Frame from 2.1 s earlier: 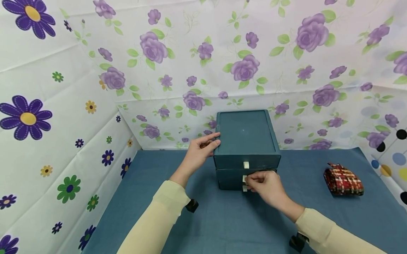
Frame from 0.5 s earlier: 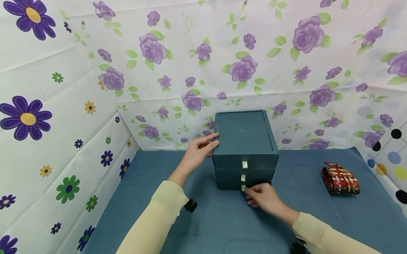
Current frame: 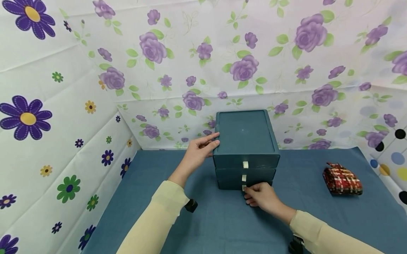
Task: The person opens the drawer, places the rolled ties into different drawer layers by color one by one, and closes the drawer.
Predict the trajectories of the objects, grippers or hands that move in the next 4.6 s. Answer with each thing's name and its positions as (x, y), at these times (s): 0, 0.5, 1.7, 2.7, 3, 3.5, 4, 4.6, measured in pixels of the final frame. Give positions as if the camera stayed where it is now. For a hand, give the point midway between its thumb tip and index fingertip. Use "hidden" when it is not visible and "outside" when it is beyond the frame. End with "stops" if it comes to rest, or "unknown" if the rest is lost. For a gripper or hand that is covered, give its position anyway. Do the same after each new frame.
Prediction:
teal plastic drawer with white pull tab: (243, 184) (243, 184) (243, 187) (244, 190) (244, 191) (244, 194) stops
right hand: (240, 189) (240, 189) (239, 194) (240, 199) (240, 201) (240, 205) (240, 207) (241, 208)

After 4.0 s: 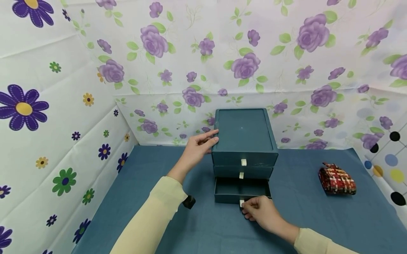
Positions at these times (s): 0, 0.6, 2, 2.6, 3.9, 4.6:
right hand: (237, 204) (238, 205) (239, 208) (239, 211) (312, 132) (346, 165)

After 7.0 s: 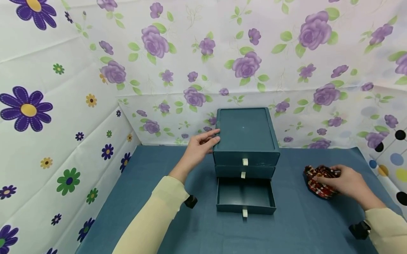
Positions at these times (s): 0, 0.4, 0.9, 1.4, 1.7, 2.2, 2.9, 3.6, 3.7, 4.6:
rolled red plaid tie: (321, 181) (316, 183) (314, 183) (294, 182) (269, 189) (249, 193) (244, 191) (247, 191) stops
right hand: (318, 172) (312, 175) (309, 176) (286, 181) (263, 187) (244, 190) (239, 191) (243, 189) (245, 189) (250, 204)

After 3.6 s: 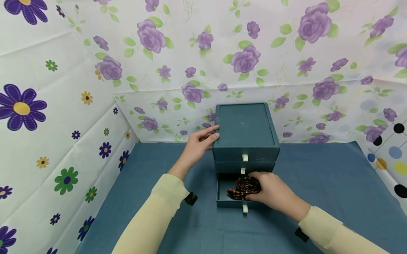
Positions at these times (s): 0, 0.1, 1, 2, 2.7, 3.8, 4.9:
right hand: (243, 185) (245, 185) (250, 200) (243, 208) (241, 209) (241, 201) (241, 197)

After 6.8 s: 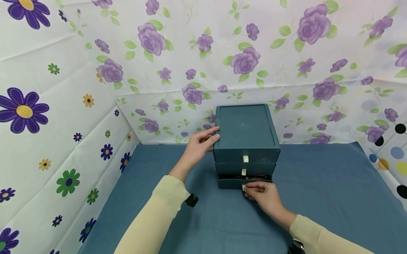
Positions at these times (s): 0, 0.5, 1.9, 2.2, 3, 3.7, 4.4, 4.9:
rolled red plaid tie: (249, 177) (249, 177) (245, 184) (242, 184) (247, 181) (247, 181) (247, 181) hidden
right hand: (241, 185) (240, 196) (244, 185) (242, 184) (240, 204) (238, 198) (239, 188) (239, 182)

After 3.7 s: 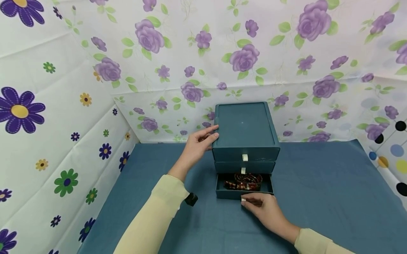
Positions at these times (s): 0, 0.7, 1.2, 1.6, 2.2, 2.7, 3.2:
teal plastic drawer with white pull tab: (244, 190) (244, 183) (242, 179) stops
right hand: (238, 197) (238, 186) (238, 181) stops

